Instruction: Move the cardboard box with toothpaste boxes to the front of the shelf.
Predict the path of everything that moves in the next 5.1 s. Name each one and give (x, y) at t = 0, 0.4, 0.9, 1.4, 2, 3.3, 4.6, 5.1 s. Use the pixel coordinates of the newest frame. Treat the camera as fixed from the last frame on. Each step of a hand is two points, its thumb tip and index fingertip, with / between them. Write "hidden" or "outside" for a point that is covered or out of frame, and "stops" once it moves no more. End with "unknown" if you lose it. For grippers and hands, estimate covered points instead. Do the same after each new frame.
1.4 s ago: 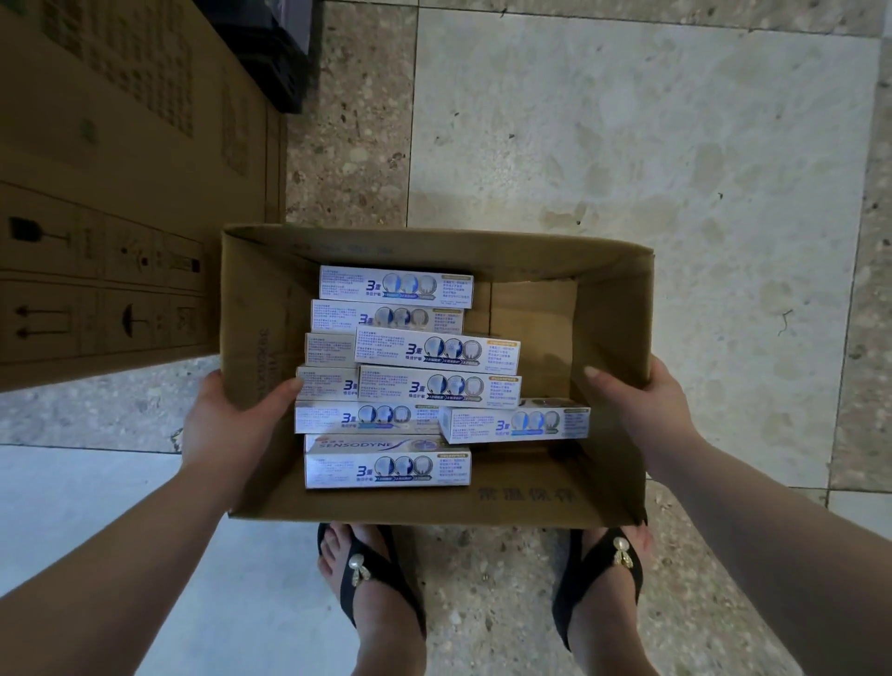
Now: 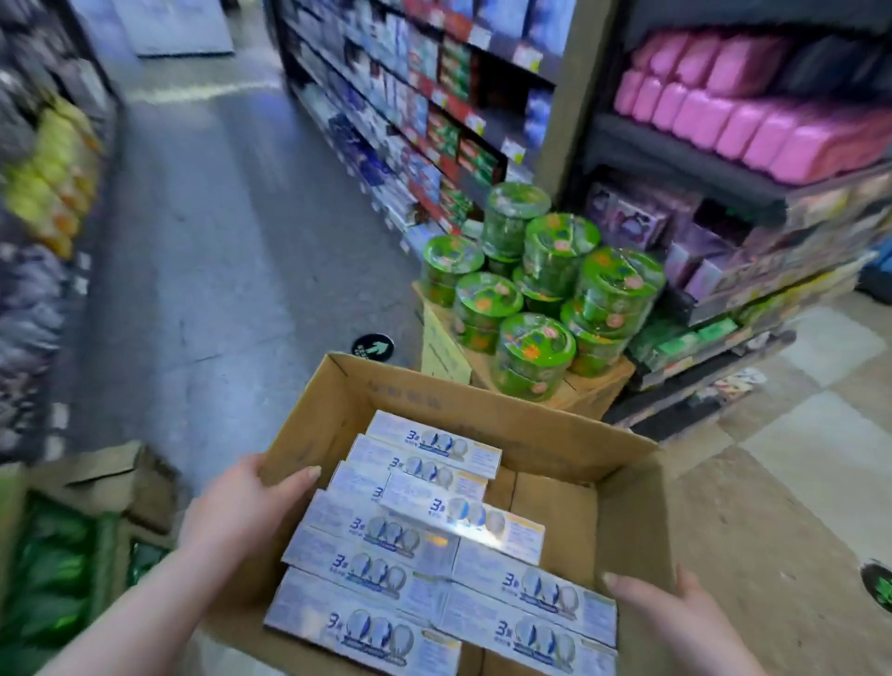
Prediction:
open brown cardboard box: (453, 537) (229, 380) (154, 263) (161, 178) (137, 109) (260, 90) (334, 175) (344, 209)
white Sensodyne toothpaste box: (463, 516) (270, 361) (177, 233) (180, 153) (154, 90) (268, 75) (342, 169) (349, 203)
white Sensodyne toothpaste box: (362, 630) (141, 460) (78, 319) (108, 216) (94, 130) (226, 83) (312, 163) (324, 202)
white Sensodyne toothpaste box: (534, 588) (298, 402) (202, 265) (201, 178) (165, 110) (270, 93) (338, 190) (345, 219)
white Sensodyne toothpaste box: (527, 637) (274, 430) (174, 278) (185, 180) (145, 108) (256, 87) (328, 185) (338, 215)
left hand: (320, 460)/(283, 457) (73, 317)/(44, 351) outside (43, 132)/(6, 154) (54, 60)/(36, 77) (238, 55)/(230, 65) unknown
right hand: (608, 580)/(634, 562) (359, 379)/(389, 378) (228, 230)/(288, 242) (227, 152)/(274, 164) (193, 98)/(225, 115) (285, 81)/(302, 94) (344, 170)/(354, 181) (351, 216)/(359, 226)

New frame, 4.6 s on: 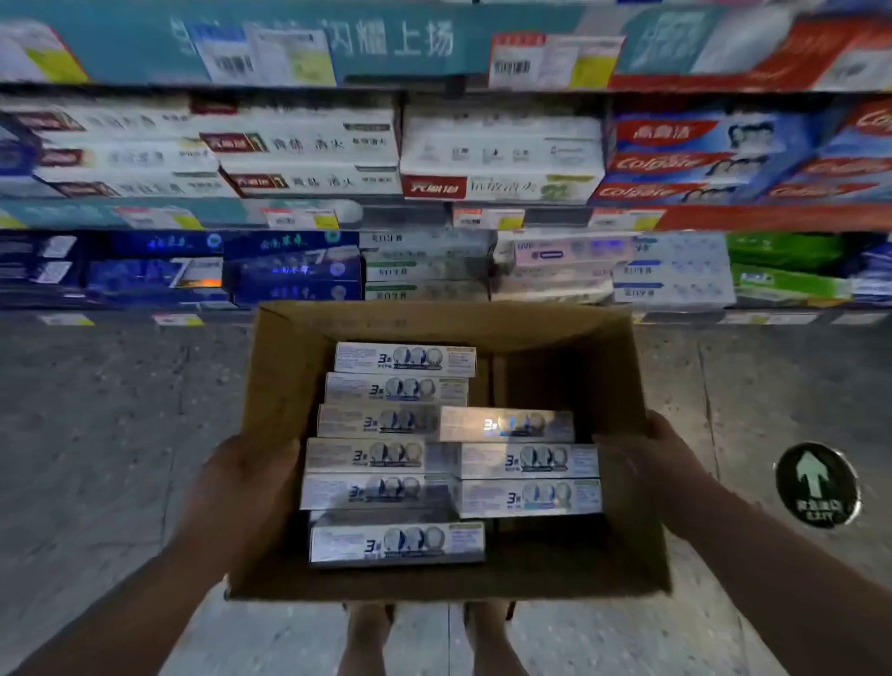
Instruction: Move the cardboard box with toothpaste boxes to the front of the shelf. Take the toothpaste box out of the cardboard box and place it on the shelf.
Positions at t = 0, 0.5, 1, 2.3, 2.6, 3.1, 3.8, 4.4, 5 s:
open brown cardboard box: (446, 450) (423, 422) (416, 405) (426, 407) (426, 407) (426, 407) (426, 407) hidden hidden
white Sensodyne toothpaste box: (506, 425) (461, 411) (450, 401) (447, 389) (445, 399) (432, 389) (214, 239) hidden hidden
white Sensodyne toothpaste box: (397, 542) (391, 477) (390, 458) (398, 462) (397, 466) (394, 464) outside hidden hidden
white Sensodyne toothpaste box: (528, 460) (475, 435) (462, 420) (463, 426) (463, 426) (463, 426) (463, 426) hidden hidden
white Sensodyne toothpaste box: (528, 498) (471, 455) (459, 437) (461, 445) (461, 445) (461, 445) (461, 445) hidden hidden
right hand: (587, 435)/(616, 410) (511, 423)/(532, 407) (492, 415)/(502, 396) (462, 414)/(468, 390) (461, 425)/(465, 401) (449, 415)/(454, 393) (244, 306)/(285, 186) unknown

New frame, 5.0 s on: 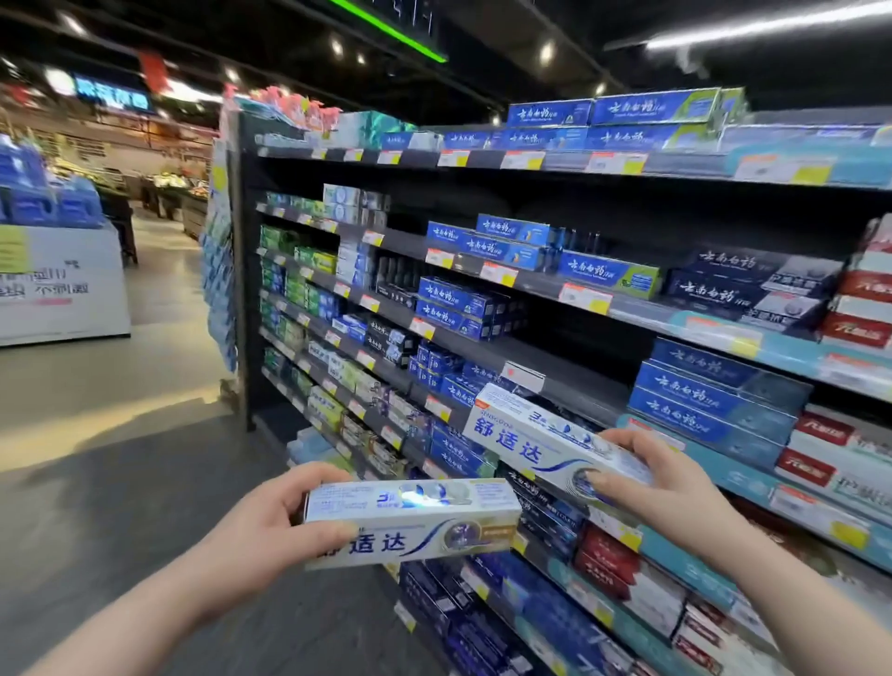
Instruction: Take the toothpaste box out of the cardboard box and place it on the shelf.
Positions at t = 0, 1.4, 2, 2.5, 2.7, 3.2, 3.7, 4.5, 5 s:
white Sensodyne toothpaste box: (555, 447) (535, 325) (520, 344) (524, 348) (524, 348) (521, 344) (519, 352) (519, 352) (527, 357)
white Sensodyne toothpaste box: (413, 520) (480, 354) (458, 349) (482, 365) (479, 356) (486, 357) (539, 352) (549, 357) (553, 360)
left hand: (352, 537)/(364, 492) (449, 332)/(456, 331) (424, 317)/(443, 325) (452, 337)/(460, 330) (443, 321)/(461, 328) (452, 322)/(468, 328) (498, 322)/(506, 315) (511, 321)/(513, 302) (505, 332)/(515, 320)
right hand: (581, 477)/(589, 444) (547, 342)/(554, 328) (537, 360)/(540, 347) (535, 359)/(546, 351) (537, 356)/(549, 347) (534, 353)/(551, 340) (544, 343)/(553, 326) (551, 342)/(571, 334) (554, 356)/(559, 355)

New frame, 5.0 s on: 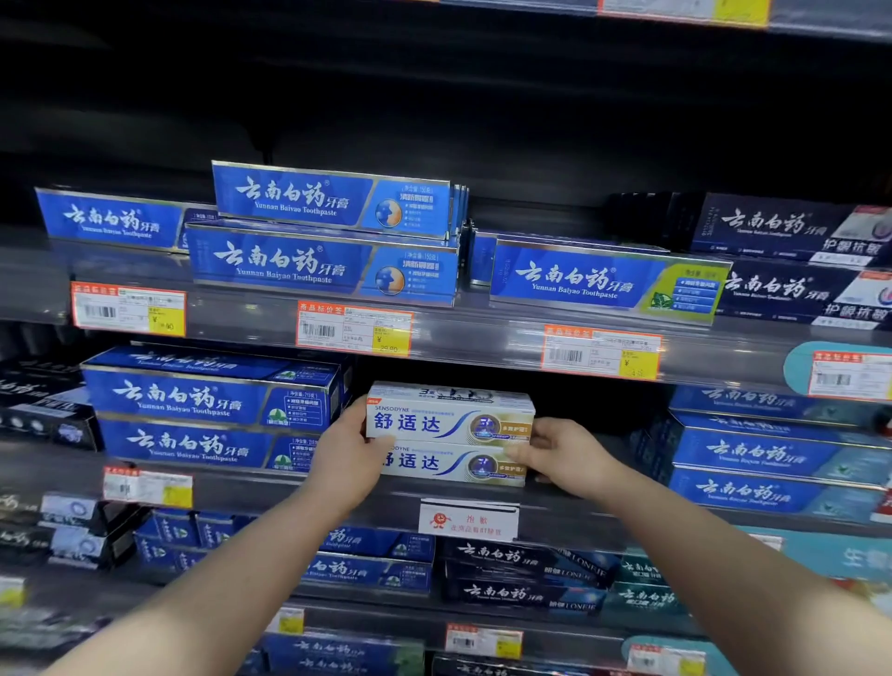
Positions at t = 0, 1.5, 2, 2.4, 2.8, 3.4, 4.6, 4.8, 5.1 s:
left hand: (390, 435)/(394, 396) (394, 440)/(396, 413) (404, 444)/(371, 383) (434, 487)/(423, 430) (571, 627)/(556, 547) outside unknown
right hand: (508, 449)/(502, 435) (511, 442)/(518, 453) (516, 446)/(531, 416) (540, 484)/(565, 428) (703, 661)/(739, 590) outside unknown

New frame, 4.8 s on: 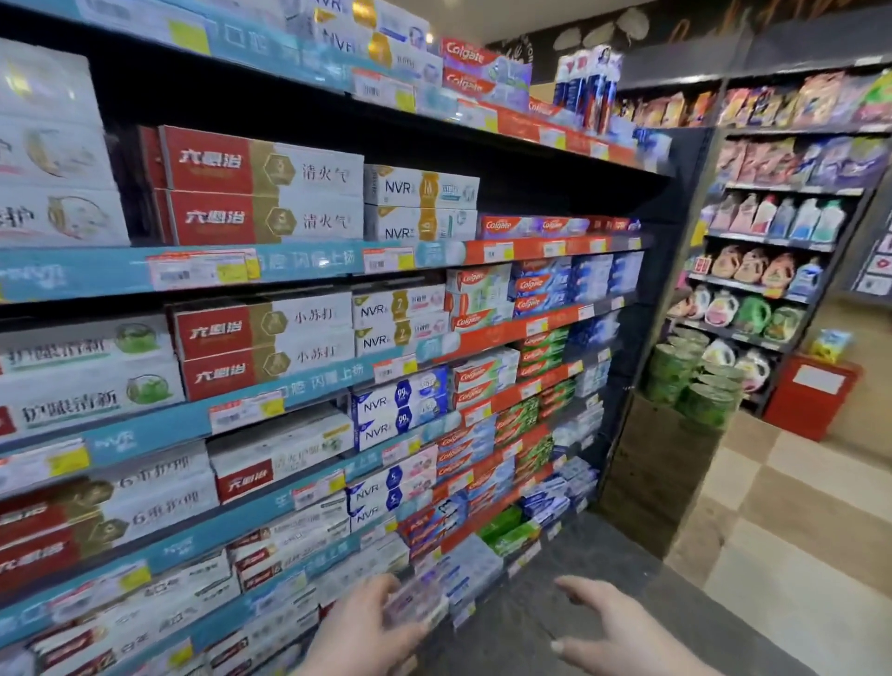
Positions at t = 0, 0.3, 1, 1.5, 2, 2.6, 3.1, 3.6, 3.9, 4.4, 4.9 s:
white Sensodyne toothpaste box: hidden hidden outside outside outside outside outside outside outside (252, 619) outside
left hand: (452, 623)/(416, 570) (443, 593)/(403, 569) outside outside outside outside outside outside outside outside unknown
right hand: (551, 640)/(541, 555) (535, 572)/(515, 526) (472, 625)/(447, 595) outside outside outside outside outside outside (283, 609)/(244, 590) outside

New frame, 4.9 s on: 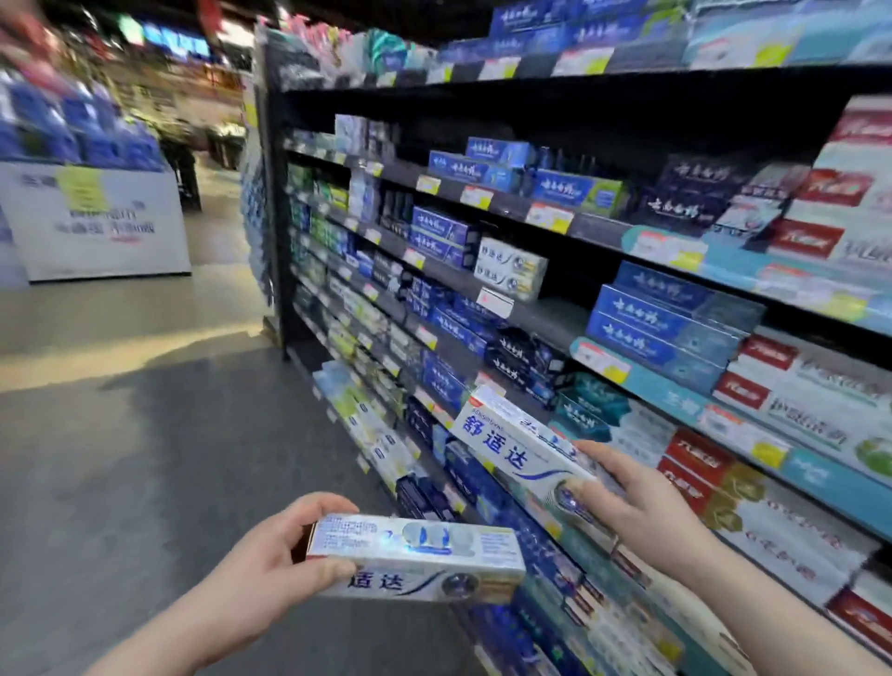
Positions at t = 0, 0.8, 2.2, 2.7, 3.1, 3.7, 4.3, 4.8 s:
white Sensodyne toothpaste box: (534, 456) (463, 279) (460, 235) (465, 238) (451, 215) (451, 215) (454, 223) (450, 223)
white Sensodyne toothpaste box: (415, 557) (355, 338) (440, 257) (449, 256) (470, 254) (500, 253) stops
left hand: (351, 580)/(360, 521) (317, 344)/(333, 328) (426, 254)/(444, 255) (435, 253)/(454, 255) (456, 258)/(463, 246) (484, 247)/(491, 233) (482, 259)/(491, 247) (480, 259)/(490, 246)
right hand: (568, 478)/(565, 436) (496, 301)/(507, 286) (501, 273)/(516, 260) (506, 278)/(520, 267) (517, 250)/(519, 256) (518, 270)/(541, 260) (517, 271)/(526, 270) (515, 276)/(526, 279)

